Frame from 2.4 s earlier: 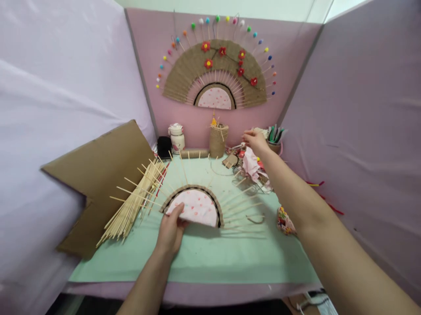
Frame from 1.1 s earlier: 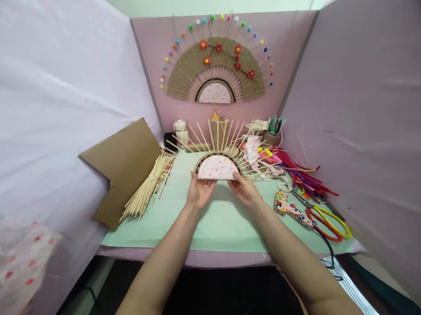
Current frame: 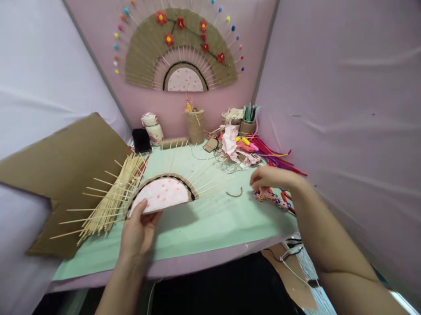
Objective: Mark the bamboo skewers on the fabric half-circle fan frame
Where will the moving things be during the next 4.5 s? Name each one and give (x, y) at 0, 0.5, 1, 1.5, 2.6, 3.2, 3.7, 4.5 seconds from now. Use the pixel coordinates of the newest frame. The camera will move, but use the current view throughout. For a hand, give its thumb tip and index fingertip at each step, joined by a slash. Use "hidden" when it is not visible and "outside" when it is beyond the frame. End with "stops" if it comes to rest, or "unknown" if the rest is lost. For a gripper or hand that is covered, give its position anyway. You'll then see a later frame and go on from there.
fabric half-circle fan frame with bamboo skewers: (161, 191) (174, 196) (176, 196) (175, 195) (163, 204) (193, 197) (190, 201) (185, 201)
clear plastic ruler: hidden hidden hidden hidden (243, 186) (235, 176) (197, 179) (179, 179)
pink fabric scrap: (230, 142) (230, 142) (228, 129) (232, 140) stops
left hand: (147, 201)/(147, 196) (163, 200)/(163, 197) (167, 198)/(167, 199) (165, 199)/(166, 198) (152, 209)/(150, 207) (180, 207)/(184, 204) (186, 190)/(188, 189) (179, 184)/(175, 174)
right hand: (255, 189)/(256, 189) (227, 168)/(223, 163) (234, 140)/(232, 137) (229, 167)/(222, 166) (242, 164)/(246, 163) (237, 153)/(241, 154) (200, 164)/(203, 164) (192, 217)/(188, 191)

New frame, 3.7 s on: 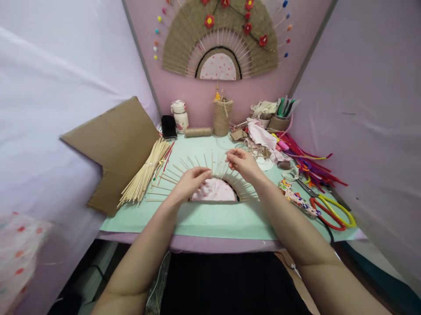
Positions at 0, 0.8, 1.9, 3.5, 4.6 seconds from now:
clear plastic ruler: (221, 168) (202, 166) (201, 170) (200, 176) (200, 170)
pink fabric scrap: (261, 135) (261, 135) (260, 126) (264, 126) hidden
left hand: (212, 176)/(212, 176) (202, 170)/(198, 160) (201, 170)/(199, 163) (200, 171)/(198, 165) (199, 168)/(196, 160)
right hand: (227, 154)/(228, 154) (213, 202)/(210, 179) (268, 136)/(266, 132) (244, 139)/(246, 139) (252, 113)/(254, 108)

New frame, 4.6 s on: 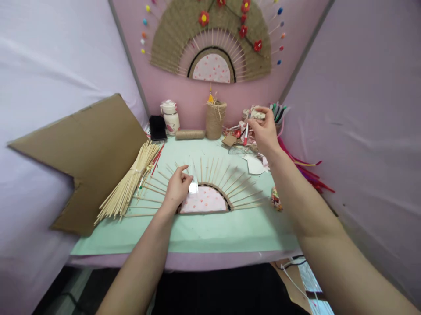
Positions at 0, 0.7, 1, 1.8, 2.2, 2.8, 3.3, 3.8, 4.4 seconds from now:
clear plastic ruler: (193, 179) (198, 173) (196, 172) (196, 170) (202, 171) (202, 171) (202, 168) (199, 164) (212, 168)
red pen: (247, 131) (264, 159) (271, 109) (239, 149) (219, 174) (215, 182) (215, 183) (219, 176) (235, 165)
black cord: hidden (230, 168) (236, 171) (248, 123) hidden hidden hidden hidden hidden
left hand: (191, 177)/(188, 167) (199, 172)/(196, 161) (196, 170)/(194, 160) (196, 169)/(192, 159) (203, 175)/(199, 164) (201, 175)/(200, 164) (201, 175)/(198, 163) (200, 168)/(191, 154) (195, 159)/(192, 146)
right hand: (247, 121)/(249, 116) (250, 147)/(248, 146) (263, 111)/(262, 109) (253, 129)/(253, 125) (209, 181)/(213, 175) (210, 188)/(209, 184) (210, 186)/(210, 184) (210, 179)/(213, 176) (224, 164)/(227, 163)

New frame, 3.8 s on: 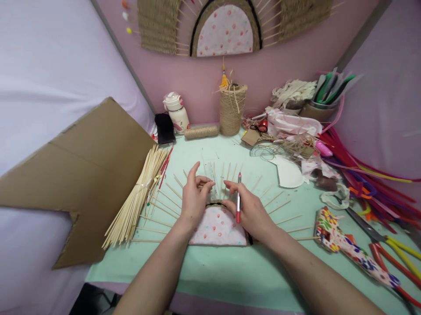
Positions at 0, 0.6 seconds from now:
clear plastic ruler: (211, 179) (228, 187)
red pen: (238, 199) (261, 185)
left hand: (212, 183)/(201, 164) (204, 177)/(199, 160)
right hand: (225, 202)/(230, 198) (245, 183)/(250, 181)

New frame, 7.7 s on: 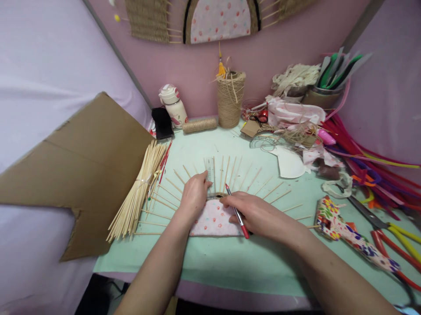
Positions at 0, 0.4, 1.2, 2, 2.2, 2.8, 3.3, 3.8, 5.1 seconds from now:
red pen: hidden (237, 211) (237, 212) (271, 163) (233, 162) (229, 167) stops

